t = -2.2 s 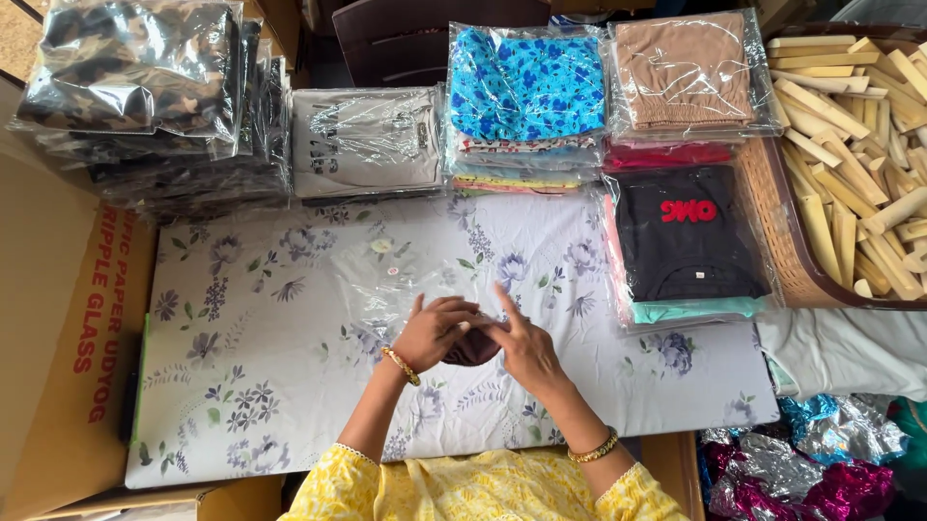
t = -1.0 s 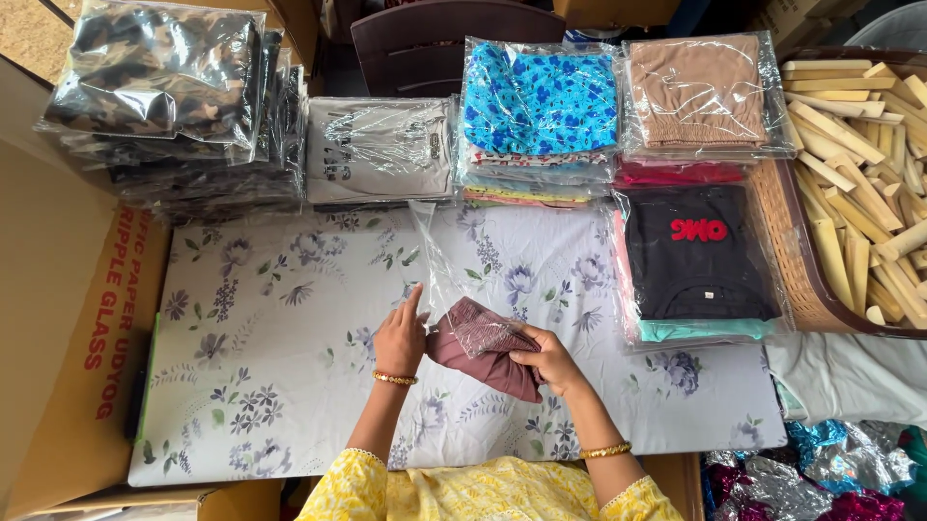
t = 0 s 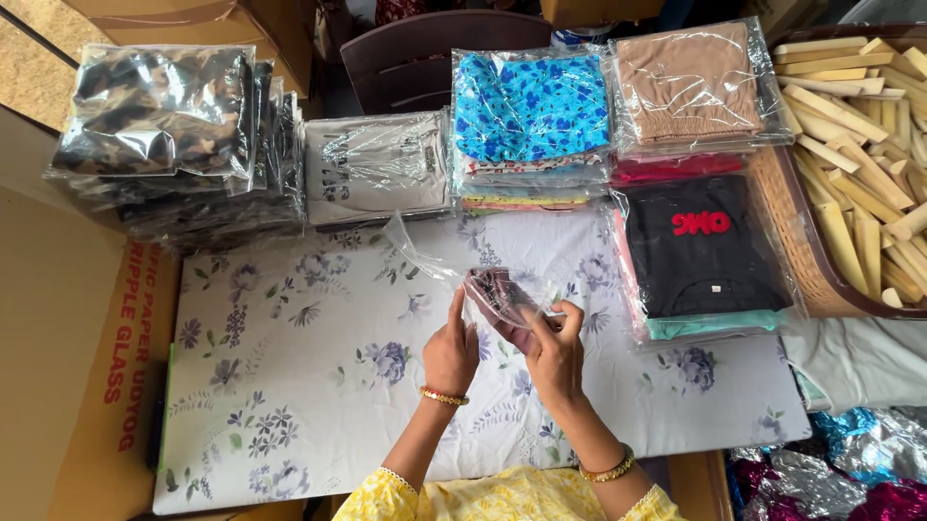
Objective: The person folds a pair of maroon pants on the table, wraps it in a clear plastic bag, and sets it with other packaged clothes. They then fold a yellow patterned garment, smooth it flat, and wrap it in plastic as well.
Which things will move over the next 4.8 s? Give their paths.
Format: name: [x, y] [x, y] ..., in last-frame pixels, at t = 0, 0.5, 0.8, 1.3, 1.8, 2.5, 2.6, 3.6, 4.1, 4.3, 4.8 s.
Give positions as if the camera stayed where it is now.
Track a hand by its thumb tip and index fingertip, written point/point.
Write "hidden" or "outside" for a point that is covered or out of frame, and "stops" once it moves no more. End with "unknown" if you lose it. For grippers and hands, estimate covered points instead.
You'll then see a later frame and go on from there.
folded maroon pants: [504, 308] [473, 317] [463, 323] [479, 327] [469, 324] [446, 321] [443, 322] [431, 315] [427, 315] [424, 316] [433, 313]
clear plastic bag: [466, 285] [451, 296] [444, 305] [462, 300] [453, 295] [439, 283] [437, 285] [434, 279] [433, 280] [432, 279] [443, 282]
left hand: [473, 327]/[458, 288] [489, 361]/[458, 322] [470, 381]/[458, 363] [489, 392]/[473, 377] [481, 380]/[480, 358] [434, 373]/[417, 341] [444, 368]/[417, 339] [426, 365]/[432, 334] [409, 355]/[400, 328] [441, 368]/[443, 340] [468, 327]/[472, 303]
right hand: [540, 334]/[524, 306] [508, 352]/[498, 317] [490, 372]/[485, 330] [517, 351]/[521, 334] [506, 352]/[516, 331] [469, 366]/[470, 332] [468, 365]/[469, 347] [474, 281]/[478, 281] [472, 281]/[473, 283] [471, 284]/[472, 286] [485, 289]/[485, 289]

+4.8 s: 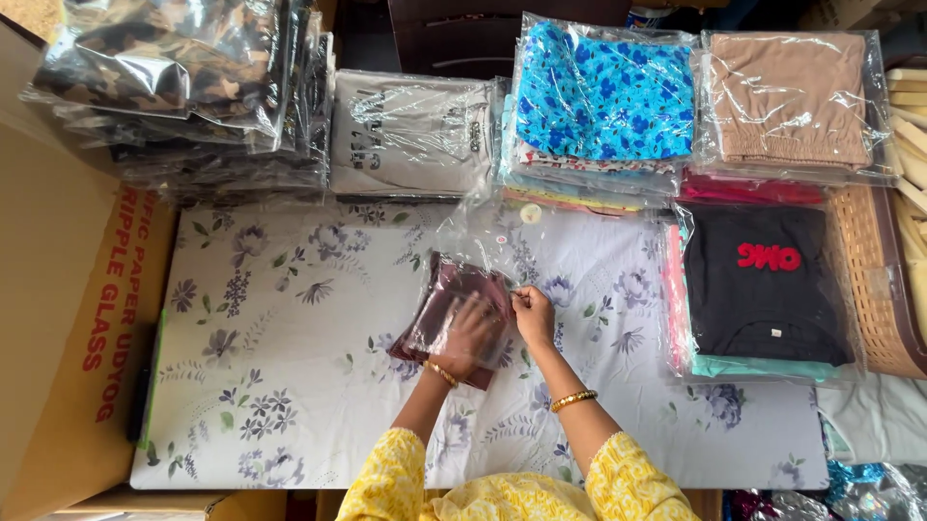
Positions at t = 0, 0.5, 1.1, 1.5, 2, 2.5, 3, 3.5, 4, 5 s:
folded maroon pants: [456, 317] [458, 316] [458, 313] [459, 315] [449, 320] [452, 314] [456, 321] [419, 329] [437, 338] [495, 332]
clear plastic bag: [469, 284] [472, 282] [474, 277] [476, 282] [462, 285] [466, 277] [466, 283] [435, 287] [447, 287] [499, 317]
left hand: [492, 338]/[500, 313] [499, 328]/[507, 290] [489, 311]/[492, 275] [497, 323]/[512, 291] [484, 321]/[472, 281] [473, 351]/[469, 310] [407, 336]/[406, 316] [378, 343]/[358, 316] [383, 334]/[382, 305] [428, 297]/[442, 282]
right hand: [513, 295]/[512, 295] [519, 298]/[525, 293] [483, 337]/[498, 302] [517, 310]/[535, 287] [498, 333]/[510, 300] [485, 358]/[511, 314] [498, 347]/[496, 322] [467, 386]/[473, 344] [478, 336]/[475, 335] [570, 273]/[566, 274]

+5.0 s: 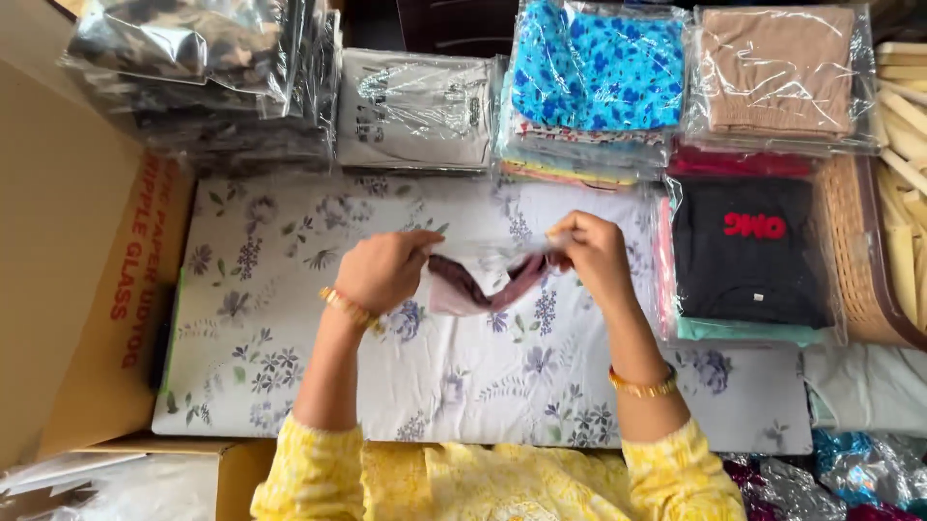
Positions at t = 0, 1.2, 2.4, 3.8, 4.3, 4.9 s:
folded maroon pants: [485, 287] [483, 300] [496, 284] [505, 244] stops
clear plastic bag: [490, 272] [480, 297] [496, 294] [507, 230] [489, 252] [494, 256]
left hand: [423, 248]/[437, 237] [478, 303]/[461, 269] [464, 327]/[444, 321] [464, 203]/[461, 202] [432, 244]/[433, 230] [486, 283]/[479, 261]
right hand: [558, 234]/[555, 236] [480, 312]/[484, 273] [539, 275]/[546, 250] [581, 203]/[566, 209] [501, 276]/[500, 259] [493, 273]/[493, 240]

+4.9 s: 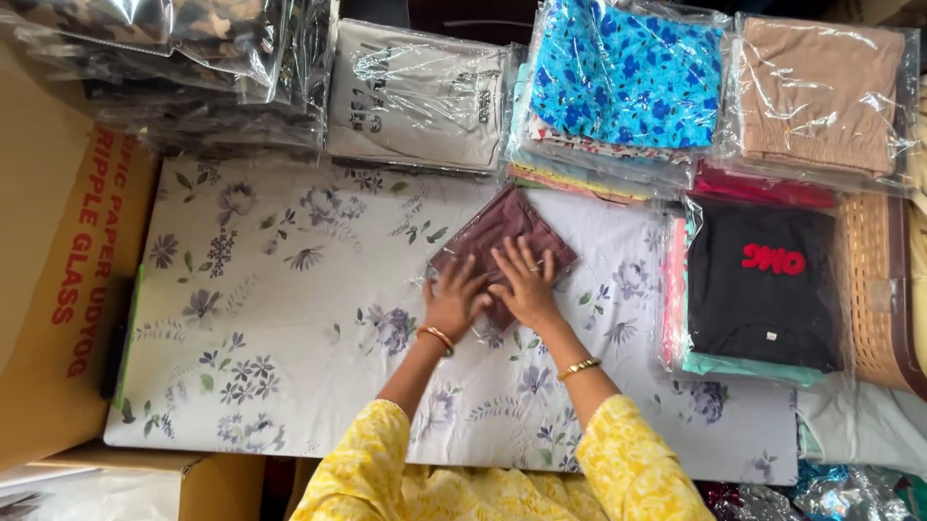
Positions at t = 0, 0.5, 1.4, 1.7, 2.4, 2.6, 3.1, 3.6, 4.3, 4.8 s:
folded maroon pants: [503, 256] [509, 266] [519, 267] [511, 292] [514, 288] [514, 288] [514, 288] [525, 297] outside [848, 104]
clear plastic bag: [494, 266] [493, 290] [519, 270] [511, 294] [514, 288] [514, 288] [514, 288] [525, 297] outside [848, 104]
left hand: [484, 297]/[477, 271] [439, 286]/[434, 255] [461, 296]/[469, 290] [453, 346]/[468, 337] [517, 303]/[516, 266] [517, 303]/[515, 266] [493, 304]/[479, 269] [490, 346]/[460, 316] [455, 325]/[462, 320] [454, 322]/[462, 320]
right hand: [493, 288]/[495, 252] [506, 344]/[541, 316] [574, 310]/[570, 302] [564, 348]/[556, 337] [520, 310]/[526, 274] [520, 310]/[525, 274] [556, 316]/[581, 292] [543, 335]/[544, 331] outside [850, 129]/[854, 125]

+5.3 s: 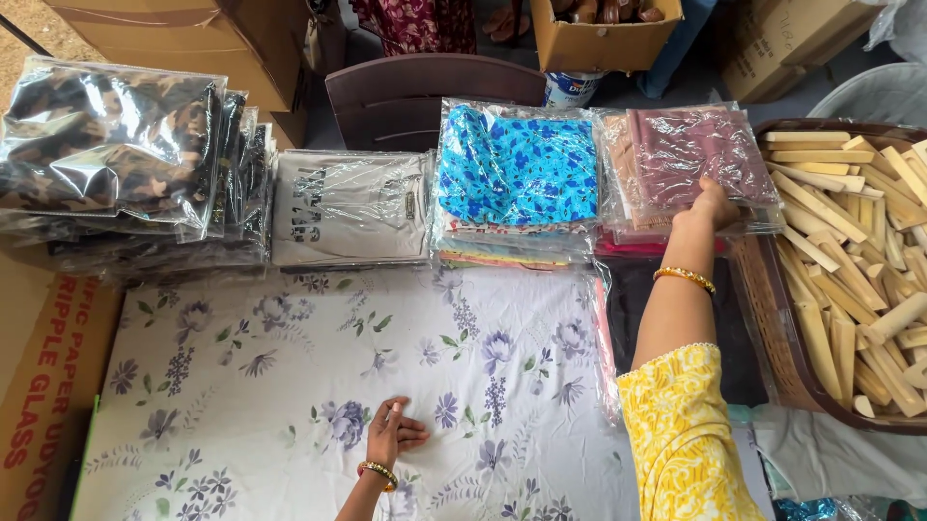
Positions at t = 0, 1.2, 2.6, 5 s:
folded maroon pants: [700, 161] [680, 156] hidden [658, 202]
clear plastic bag: [700, 161] [682, 154] hidden [658, 202]
left hand: [396, 403]/[406, 401] [394, 404]/[406, 401] outside unknown
right hand: [704, 179]/[717, 185] [647, 171]/[689, 144] [406, 454]/[413, 402] [368, 513]/[377, 454]

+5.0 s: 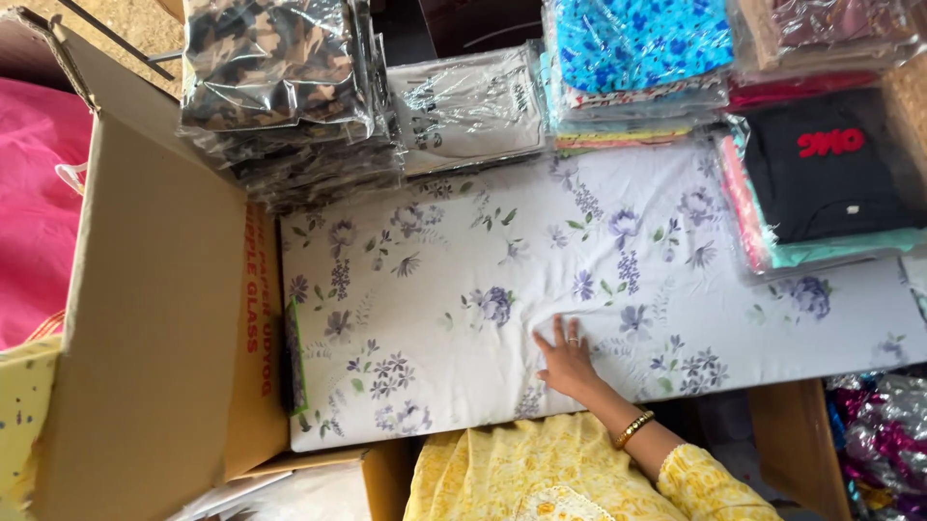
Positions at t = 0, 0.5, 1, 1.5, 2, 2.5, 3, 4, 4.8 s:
yellow patterned garment: hidden [761, 290] [706, 265] [517, 304] [458, 303] [481, 272] [483, 247] [487, 290] [485, 290]
right hand: [543, 376]/[540, 328] [601, 309]/[603, 257] [703, 227]/[709, 178] [580, 332]/[562, 295] [579, 297]/[569, 274] [760, 218]/[754, 214] [778, 192]/[789, 173] [718, 293]/[707, 276] [710, 285]/[718, 266]

